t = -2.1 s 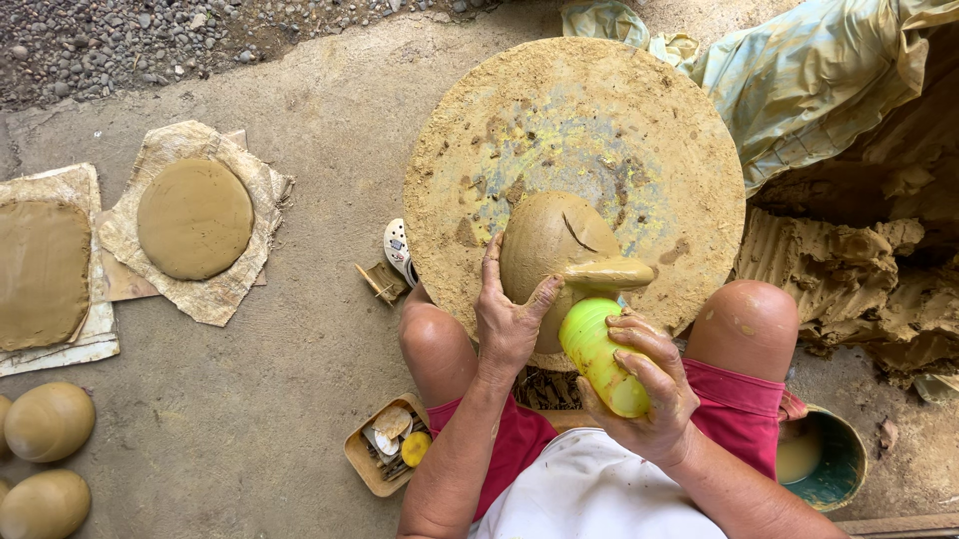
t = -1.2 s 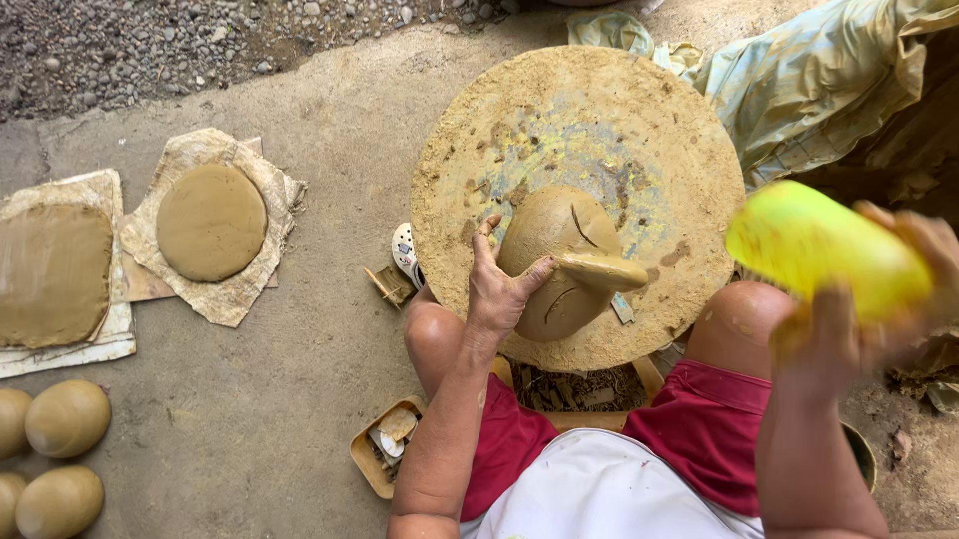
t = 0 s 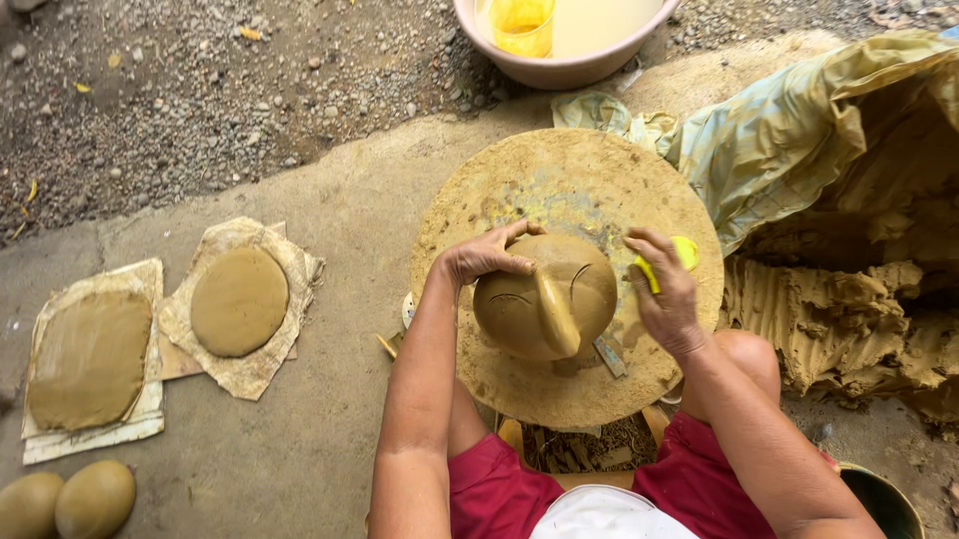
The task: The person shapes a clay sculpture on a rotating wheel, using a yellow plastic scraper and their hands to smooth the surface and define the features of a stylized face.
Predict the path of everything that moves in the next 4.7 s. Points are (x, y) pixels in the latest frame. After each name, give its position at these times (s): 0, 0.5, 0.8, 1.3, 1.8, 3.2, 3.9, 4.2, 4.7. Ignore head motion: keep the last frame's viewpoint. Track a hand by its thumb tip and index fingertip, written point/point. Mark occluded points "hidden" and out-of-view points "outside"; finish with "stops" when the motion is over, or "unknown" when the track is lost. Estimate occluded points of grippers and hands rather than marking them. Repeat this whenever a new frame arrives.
clay face sculpture: (545, 295) (546, 289) (552, 295) (554, 299) (552, 299) (557, 286) (554, 264) (552, 263) (554, 197)
left hand: (535, 273)/(547, 233) (451, 277)/(483, 251) (529, 323)/(472, 269) (488, 310)/(472, 283) (463, 311)/(488, 289) (458, 286)/(490, 266) (465, 279)/(486, 247) (459, 280)/(481, 247) (438, 229)/(465, 183)
right hand: (629, 263)/(630, 238) (606, 275)/(601, 244) (611, 286)/(603, 243) (612, 287)/(605, 246) (613, 290)/(607, 247) (621, 267)/(612, 233) (618, 261)/(615, 220) (618, 262)/(614, 222) (649, 203)/(629, 148)

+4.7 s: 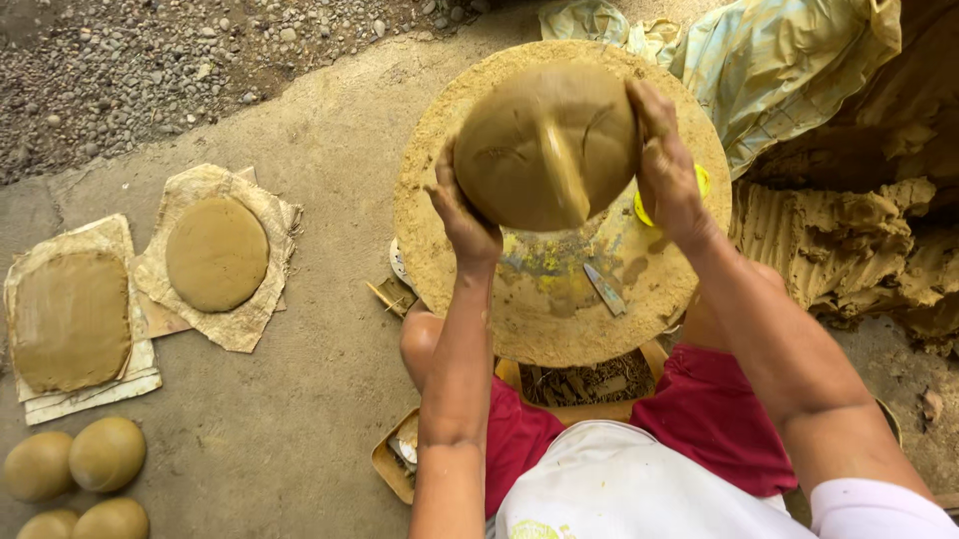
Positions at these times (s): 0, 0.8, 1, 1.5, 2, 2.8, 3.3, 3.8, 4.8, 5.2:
clay face sculpture: (547, 145) (506, 65) (508, 71) (506, 117) (522, 230) (521, 258) (522, 269) (527, 269) (529, 261) (529, 261)
yellow plastic cup: (671, 193) (671, 193) (671, 193) (671, 193) (671, 193) (671, 193) (662, 188) (569, 381) (560, 312) (558, 310)
left hand: (425, 186)/(452, 137) (354, 141)/(376, 64) (360, 146)/(381, 69) (374, 180)/(392, 112) (442, 269)/(462, 237) (456, 251)/(470, 223) (473, 269)/(468, 238) (481, 283)/(464, 247) (480, 300)/(456, 264) (481, 300)/(458, 265)
right hand: (648, 145)/(626, 86) (680, 53)/outside (677, 67)/outside (639, 108)/(595, 23) (584, 193)/(563, 165) (566, 221)/(538, 184) (651, 213)/(666, 170) (543, 447)/(570, 423) (534, 392)/(559, 356) (531, 388)/(556, 351)

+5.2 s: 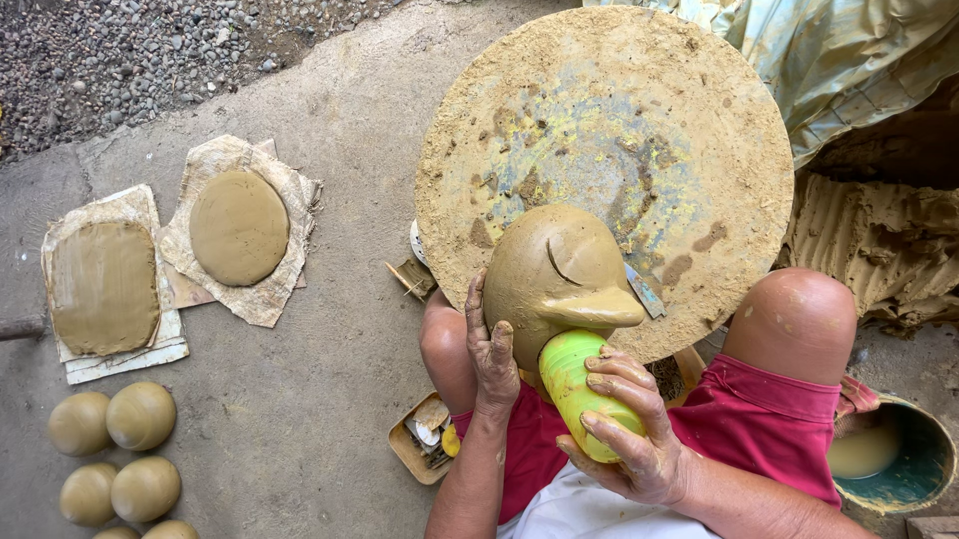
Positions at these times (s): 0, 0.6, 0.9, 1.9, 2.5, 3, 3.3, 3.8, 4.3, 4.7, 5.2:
clay face sculpture: (556, 283) (558, 287) (556, 288) (559, 293) (550, 295) (544, 295) (553, 290) (543, 207) (555, 186) stops
yellow plastic cup: (592, 394) (592, 396) (592, 402) (593, 404) (794, 393) (695, 185) (704, 171) stops
left hand: (502, 329)/(478, 282) (505, 333)/(480, 286) (504, 335)/(479, 291) (504, 336)/(479, 288) (491, 327)/(475, 284) (487, 327)/(472, 280) (491, 336)/(495, 293) (377, 202)/(445, 178) (398, 143)/(467, 129) (402, 159)/(468, 147) (425, 214)/(447, 151)
right hand: (556, 443)/(586, 420) (554, 443)/(580, 421) (553, 446)/(580, 424) (555, 449)/(583, 426) (805, 414)/(841, 376) (655, 212)/(688, 145) (587, 210)/(565, 207) (634, 189)/(590, 176) (647, 181)/(604, 163) (644, 170)/(606, 158) (655, 161)/(630, 135)

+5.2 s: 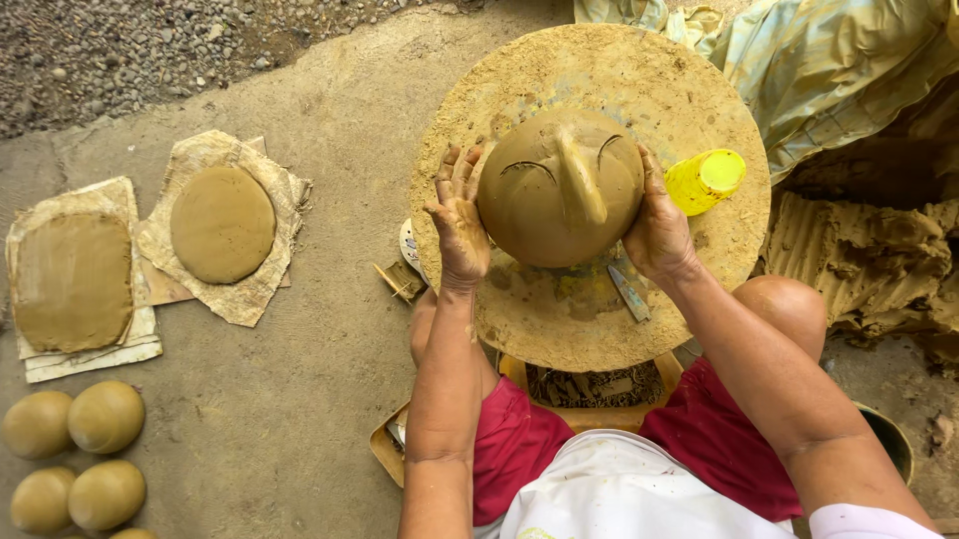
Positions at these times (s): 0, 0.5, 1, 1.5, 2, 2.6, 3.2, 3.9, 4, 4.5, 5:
clay face sculpture: (560, 189) (562, 199) (561, 219) (562, 211) (561, 213) (554, 197) (554, 197) (554, 214) (552, 192) (552, 173) (556, 172)
small metal blade: (628, 293) (628, 293) (628, 293) (628, 293) (628, 293) (620, 280) (593, 303) (613, 321) stops
left hand: (431, 208)/(453, 146) (435, 209)/(460, 156) (455, 211)/(472, 169) (456, 206)/(465, 168) (462, 208)/(466, 168) (441, 250)/(420, 220) (276, 417)/(268, 406) (466, 225)/(468, 207) (444, 230)/(462, 190) (421, 214)/(460, 163) (428, 211)/(456, 160)
right hand: (655, 169)/(631, 141) (668, 179)/(634, 159) (662, 188)/(631, 180) (656, 185)/(631, 174) (661, 183)/(634, 176) (624, 293)/(635, 266) (611, 316)/(615, 299) (616, 195)/(625, 165) (618, 196)/(636, 151) (638, 191)/(648, 137) (645, 179)/(647, 128)

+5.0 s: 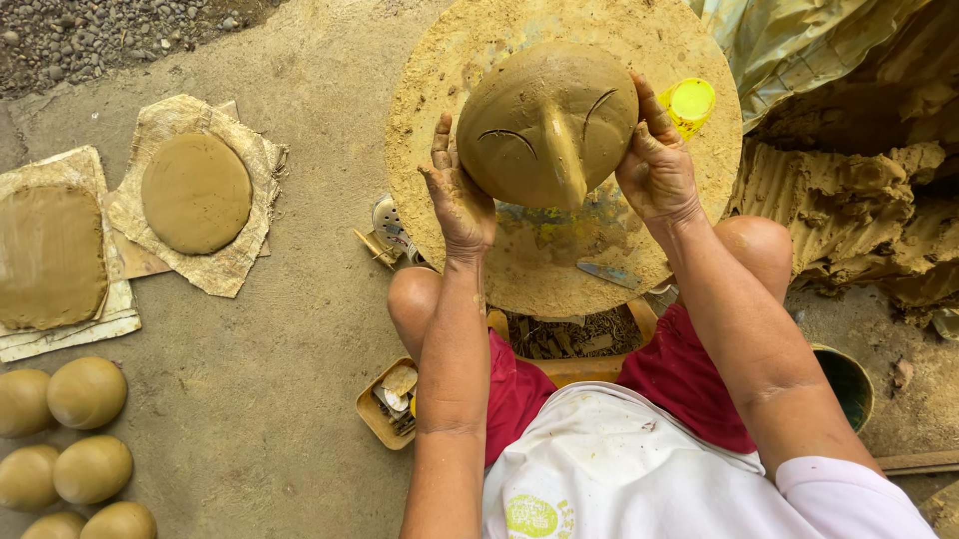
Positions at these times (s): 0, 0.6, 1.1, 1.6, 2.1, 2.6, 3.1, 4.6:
clay face sculpture: (547, 126) (544, 129) (542, 132) (542, 129) (541, 135) (542, 136) (540, 135) (546, 212)
right hand: (637, 129)/(637, 78) (630, 135)/(632, 83) (631, 135)/(633, 88) (631, 133)/(633, 87) (631, 138)/(634, 94) (629, 139)/(635, 96) (628, 140)/(633, 98) (612, 188)/(608, 168)

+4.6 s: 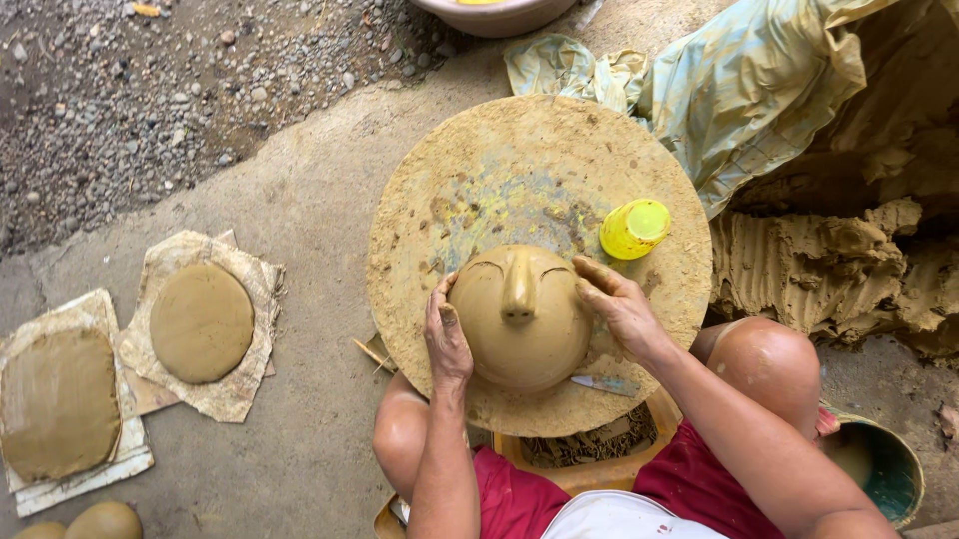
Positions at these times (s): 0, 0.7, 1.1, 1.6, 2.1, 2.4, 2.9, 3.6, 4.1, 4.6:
right hand: (581, 285)/(577, 261) (554, 266)/(558, 262) (561, 279)/(563, 260) (576, 299)/(558, 283) (571, 297)/(553, 278) (557, 333)/(547, 297) (589, 321)/(583, 290) (571, 289)/(561, 264) (568, 293)/(560, 268) (556, 280)/(560, 252)

